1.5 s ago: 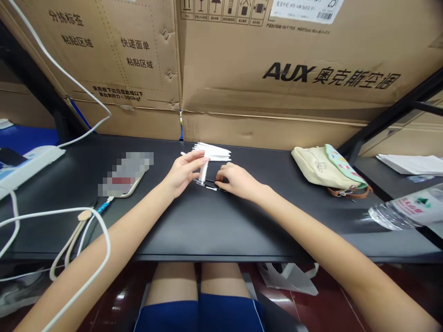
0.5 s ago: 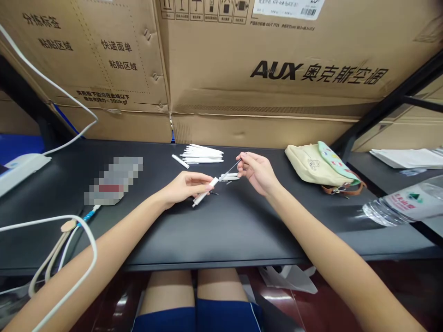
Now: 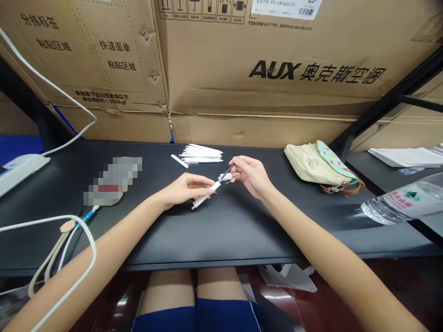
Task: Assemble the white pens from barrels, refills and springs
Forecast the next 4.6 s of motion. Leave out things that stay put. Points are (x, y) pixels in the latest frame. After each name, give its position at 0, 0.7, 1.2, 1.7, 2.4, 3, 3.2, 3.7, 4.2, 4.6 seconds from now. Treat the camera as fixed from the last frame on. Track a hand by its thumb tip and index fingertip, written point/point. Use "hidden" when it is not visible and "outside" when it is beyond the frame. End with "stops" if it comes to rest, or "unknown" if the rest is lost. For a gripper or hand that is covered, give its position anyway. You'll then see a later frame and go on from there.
white pen barrel with clicker: (207, 194) (202, 189) (205, 191) (208, 203) (208, 201) (208, 203) (209, 203) (209, 203) (207, 199) (203, 191)
thin black ink refill: (226, 172) (218, 168) (215, 168) (221, 180) (220, 177) (222, 178) (222, 181) (221, 182) (220, 181) hidden
white tapered pen tip section: (226, 175) (226, 175) (226, 175) (227, 173) (229, 172) (240, 157) (236, 161) (236, 161) (231, 166) (225, 170)
small metal spring: hidden hidden (230, 186) (226, 169) (223, 169) (226, 171) hidden hidden hidden hidden
left hand: (215, 192)/(218, 189) (213, 187)/(212, 181) (213, 188)/(213, 179) (217, 199)/(222, 186) (217, 195)/(221, 183) (217, 198)/(222, 185) (217, 199)/(222, 186) (217, 199)/(222, 186) (218, 194)/(220, 183) (216, 187)/(218, 181)
right hand: (233, 159)/(230, 166) (234, 183)/(229, 186) (237, 188)/(232, 189) (228, 168)/(229, 162) (233, 169)/(232, 170) (240, 155)/(240, 156) (234, 155)/(235, 162) (233, 154)/(235, 163) (228, 160)/(231, 166) (224, 171)/(224, 169)

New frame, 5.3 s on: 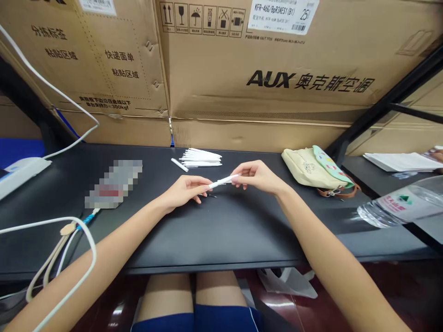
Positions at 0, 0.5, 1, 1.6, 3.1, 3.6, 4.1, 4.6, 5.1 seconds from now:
white pen barrel with clicker: (208, 188) (209, 188) (209, 188) (197, 178) (192, 172) (186, 168) (184, 165) (190, 164) hidden
white tapered pen tip section: (229, 179) (228, 181) (227, 181) (220, 174) (203, 186) (199, 182) (203, 164) (209, 164) hidden
left hand: (214, 189)/(216, 187) (214, 189)/(216, 187) (215, 189)/(216, 187) (207, 179)/(203, 174) (192, 165)/(184, 159) (186, 162)/(176, 158) (170, 156)/(160, 155) (177, 162)/(172, 159) (194, 193)/(192, 191)
right hand: (230, 180)/(231, 182) (230, 178)/(233, 184) (230, 179)/(234, 186) (226, 174)/(225, 174) (208, 192)/(207, 200) (205, 189)/(204, 194) (202, 167)/(202, 168) (215, 153)/(214, 153) (205, 197)/(205, 196)

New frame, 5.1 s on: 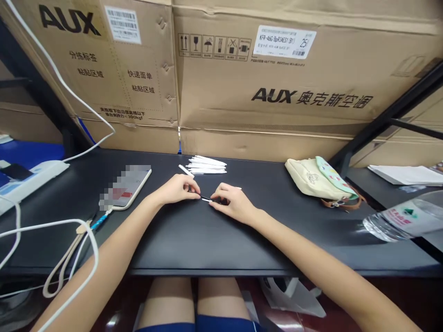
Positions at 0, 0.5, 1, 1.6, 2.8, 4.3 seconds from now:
white pen barrel with clicker: (186, 172) (186, 172) (186, 172) (186, 172) (186, 172) (225, 187)
small white click plunger: (207, 200) (212, 191) (214, 189) (218, 192) (217, 190) (234, 170)
left hand: (202, 198)/(199, 196) (202, 197)/(200, 196) (214, 193)/(211, 195) (220, 197)/(210, 194) (220, 196)/(201, 192) (227, 192)/(228, 194)
right hand: (212, 202)/(211, 201) (216, 194)/(217, 198) (220, 190)/(217, 190) (222, 191)/(219, 190) (221, 190)/(219, 187) (236, 174)/(234, 170)

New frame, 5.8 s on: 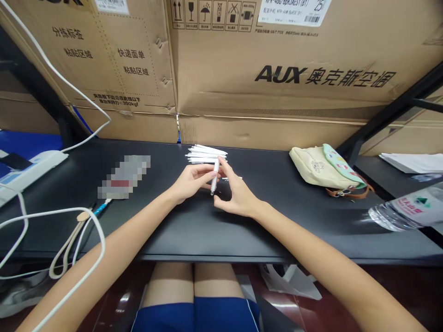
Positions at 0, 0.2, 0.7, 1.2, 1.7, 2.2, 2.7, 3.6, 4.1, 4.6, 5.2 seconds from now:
white pen barrel with clicker: (215, 176) (214, 174) (204, 169) (216, 183) (217, 188) (217, 186) (213, 184) (217, 200) stops
thin black ink refill: (221, 195) (219, 188) (217, 176) (238, 161) (232, 171) (230, 163) (219, 159) (227, 176) (228, 175) (225, 170) (226, 174)
white tapered pen tip section: (231, 177) (231, 177) (231, 177) (231, 177) (231, 177) (231, 177) (231, 177) (231, 177) (231, 177) (233, 176) (243, 160)
small metal spring: hidden hidden hidden hidden hidden hidden (229, 181) (232, 163) (231, 168) (227, 164) (228, 167)
small white click plunger: (212, 194) (211, 192) (205, 182) (207, 198) (207, 201) (208, 201) (209, 201) (210, 217) stops
left hand: (220, 174)/(224, 171) (218, 172)/(222, 168) (209, 162)/(208, 162) (224, 182)/(223, 182) (225, 187)/(225, 188) (224, 186)/(220, 185) (222, 184)/(218, 176) (226, 195)/(229, 183) (226, 197)/(229, 184) (226, 191)/(227, 178) (225, 196)/(226, 183)
right hand: (218, 197)/(216, 156) (218, 193)/(218, 156) (221, 178)/(221, 181) (252, 149)/(250, 156) (235, 161)/(235, 167) (236, 160)/(229, 165) (229, 181)/(229, 183) (234, 162)/(233, 160) (234, 165)/(235, 163) (229, 174)/(230, 169) (236, 163)/(238, 162)

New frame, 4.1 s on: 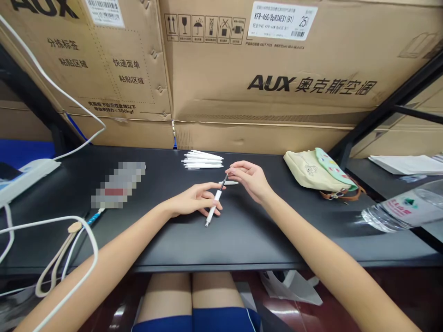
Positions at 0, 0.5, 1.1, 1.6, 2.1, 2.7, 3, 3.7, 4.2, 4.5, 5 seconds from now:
white pen barrel with clicker: (213, 207) (213, 203) (212, 206) (212, 207) (212, 208) (211, 190) (208, 189) stops
white tapered pen tip section: (231, 183) (228, 182) (237, 167) (237, 166) (234, 168) (231, 179) (230, 178) (227, 183) stops
left hand: (222, 203)/(225, 190) (222, 198)/(223, 184) (222, 203)/(223, 189) (221, 203)/(225, 180) (221, 204)/(224, 182) (219, 191)/(219, 189) stops
right hand: (230, 171)/(231, 169) (226, 180)/(226, 174) (232, 169)/(234, 167) (234, 163)/(235, 168) (229, 167)/(231, 172) (222, 181)/(228, 183) (228, 181)/(227, 176) (230, 179)/(235, 187) stops

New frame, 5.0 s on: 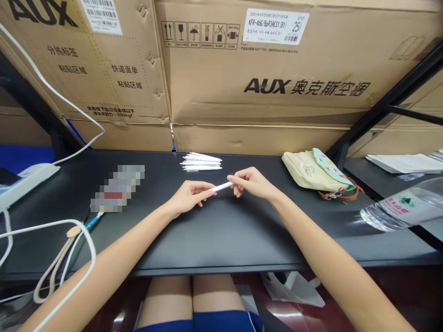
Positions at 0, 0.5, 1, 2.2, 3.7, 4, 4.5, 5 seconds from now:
white pen barrel with clicker: (206, 193) (198, 178) (195, 181) (193, 179) (192, 173) hidden hidden hidden
white tapered pen tip section: (225, 185) (220, 175) (204, 198) (204, 197) (209, 172) hidden hidden hidden
left hand: (217, 192)/(219, 190) (204, 176)/(201, 174) (193, 170)/(191, 169) (192, 168)/(187, 168) (187, 171)/(180, 160) (194, 177)/(199, 154) (200, 167)/(199, 160) (199, 182)/(199, 158)
right hand: (227, 180)/(231, 189) (226, 177)/(228, 181) (205, 204)/(206, 208) (205, 203)/(206, 207) (212, 174)/(213, 168) (203, 178)/(205, 153) (204, 167)/(202, 161) (203, 182)/(203, 160)

